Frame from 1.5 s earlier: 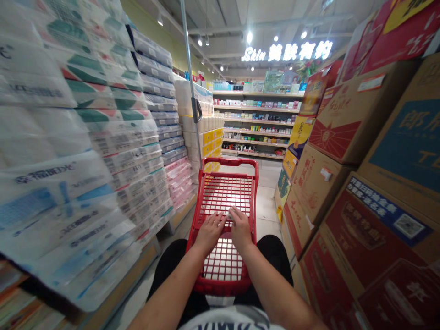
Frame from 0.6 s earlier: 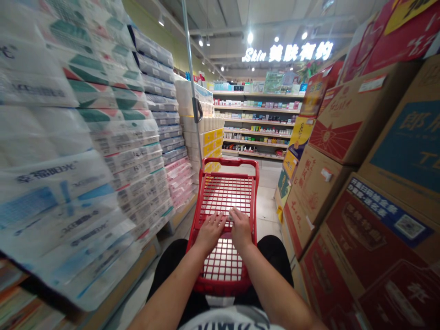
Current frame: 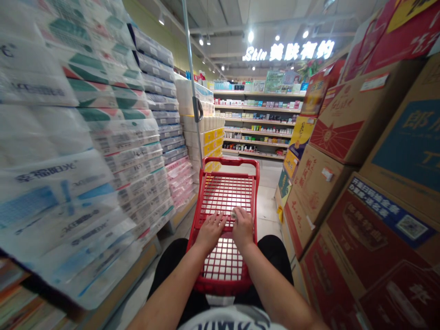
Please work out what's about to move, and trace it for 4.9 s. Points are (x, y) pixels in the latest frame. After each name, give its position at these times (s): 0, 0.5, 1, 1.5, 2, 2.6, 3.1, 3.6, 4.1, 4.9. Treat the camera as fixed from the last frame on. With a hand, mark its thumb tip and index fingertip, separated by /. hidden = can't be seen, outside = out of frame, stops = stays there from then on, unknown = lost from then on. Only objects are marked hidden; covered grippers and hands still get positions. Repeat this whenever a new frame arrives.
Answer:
small grey-white cleaning cloth: (234, 214) (228, 220) (231, 217) (227, 221) (233, 216) (230, 216) (238, 201) (236, 206) (230, 215) (233, 221)
right hand: (237, 219)/(232, 209) (233, 222)/(225, 214) (236, 221)/(228, 212) (233, 223)/(225, 215) (236, 221)/(229, 211) (234, 217)/(226, 211) (240, 206)/(235, 196) (242, 213)/(233, 203) (237, 218)/(227, 212) (239, 226)/(228, 221)

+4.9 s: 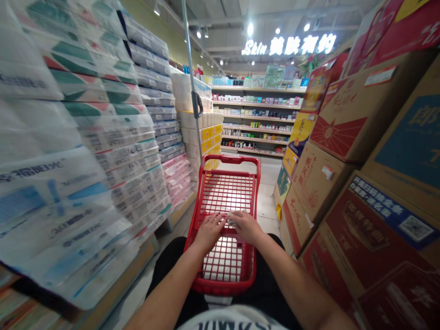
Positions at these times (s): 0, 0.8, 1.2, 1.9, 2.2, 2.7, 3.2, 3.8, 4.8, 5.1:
red plastic shopping cart: (225, 222) (226, 222) (225, 223) (225, 223) (225, 224) (225, 224) (225, 223) (224, 216) (223, 209) (224, 207)
small grey-white cleaning cloth: (231, 221) (235, 221) (239, 218) (234, 222) (234, 223) (234, 227) (235, 225) (233, 217) (237, 207) (234, 207)
left hand: (222, 232)/(227, 219) (219, 235)/(227, 222) (220, 236)/(227, 222) (221, 235)/(227, 222) (221, 235)/(227, 222) (222, 235)/(227, 223) (222, 235)/(227, 222) (219, 225)/(226, 219) (252, 255)/(249, 238) (237, 252)/(239, 238)
right hand: (237, 225)/(226, 220) (240, 225)/(233, 222) (243, 222)/(235, 217) (239, 226)/(230, 220) (238, 226)/(231, 223) (238, 229)/(231, 227) (238, 226)/(235, 226) (237, 219)/(232, 217) (241, 211)/(235, 208) (236, 209)/(231, 208)

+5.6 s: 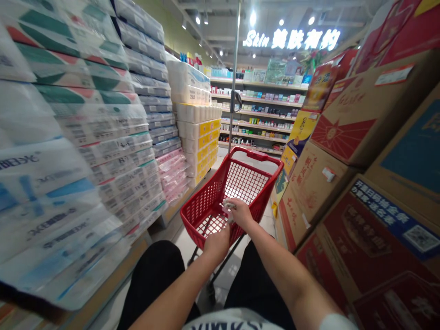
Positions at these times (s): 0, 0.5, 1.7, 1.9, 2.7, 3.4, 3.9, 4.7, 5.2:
small grey-white cleaning cloth: (228, 209) (228, 214) (216, 238) (215, 239) (225, 235) (229, 233) (231, 231) (235, 229) (239, 223)
left hand: (226, 236)/(228, 227) (216, 226)/(217, 228) (200, 224)/(203, 223) stops
right hand: (232, 208)/(224, 204) (233, 216)/(227, 209) (217, 235)/(212, 232) (215, 236)/(211, 233) (227, 231)/(222, 231) (232, 230)/(226, 229) (235, 228)/(228, 223) (240, 225)/(233, 222) (243, 225)/(237, 221)

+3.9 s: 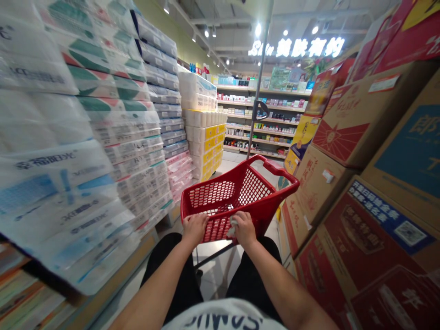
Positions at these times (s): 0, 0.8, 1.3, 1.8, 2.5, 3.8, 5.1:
small grey-white cleaning cloth: (232, 226) (236, 225) (240, 219) (238, 217) (244, 214) (260, 207) (243, 214)
left hand: (207, 217)/(208, 218) (207, 217)/(208, 219) (207, 217)/(209, 219) (214, 215)/(216, 212) stops
right hand: (236, 224)/(230, 219) (241, 221)/(235, 218) (244, 221)/(238, 217) (240, 219)/(234, 214) (248, 216)/(241, 208) (264, 207)/(262, 202) (248, 217)/(241, 209)

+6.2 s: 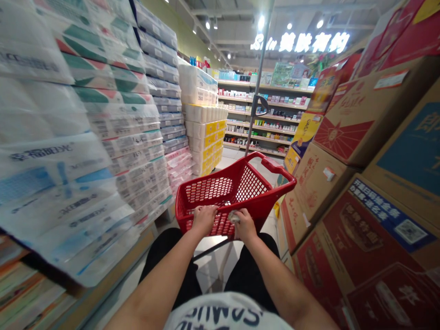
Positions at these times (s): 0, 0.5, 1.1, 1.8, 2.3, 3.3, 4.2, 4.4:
small grey-white cleaning cloth: (234, 217) (238, 216) (242, 214) (249, 213) (258, 213) (240, 216) (226, 220) (221, 225)
left hand: (216, 210)/(218, 210) (216, 209)/(218, 210) (216, 210)/(218, 210) (216, 212)/(218, 210) (215, 212)/(218, 210) (215, 212)/(218, 209) (197, 220)/(199, 213) (193, 225)/(196, 213)
right hand: (238, 222)/(232, 213) (242, 219)/(236, 210) (247, 218)/(242, 209) (253, 213)/(249, 206) (261, 212)/(261, 207) (244, 219)/(239, 210) (231, 224)/(225, 215) (226, 228)/(218, 220)

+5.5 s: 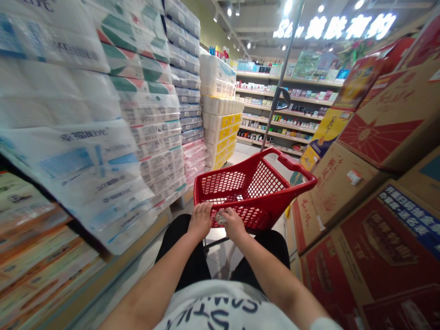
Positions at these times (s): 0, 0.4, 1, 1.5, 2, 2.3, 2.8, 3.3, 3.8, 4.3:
small grey-white cleaning cloth: (221, 217) (218, 219) (227, 218) (232, 217) (237, 215) (239, 213) (240, 214) (247, 214) (252, 215) (247, 216)
right hand: (225, 222)/(218, 215) (223, 224)/(215, 214) (233, 223)/(225, 215) (237, 222)/(230, 214) (242, 220)/(235, 211) (243, 219)/(237, 209) (245, 219)/(239, 209) (251, 219)/(246, 210) (255, 220)/(251, 211) (250, 219)/(247, 211)

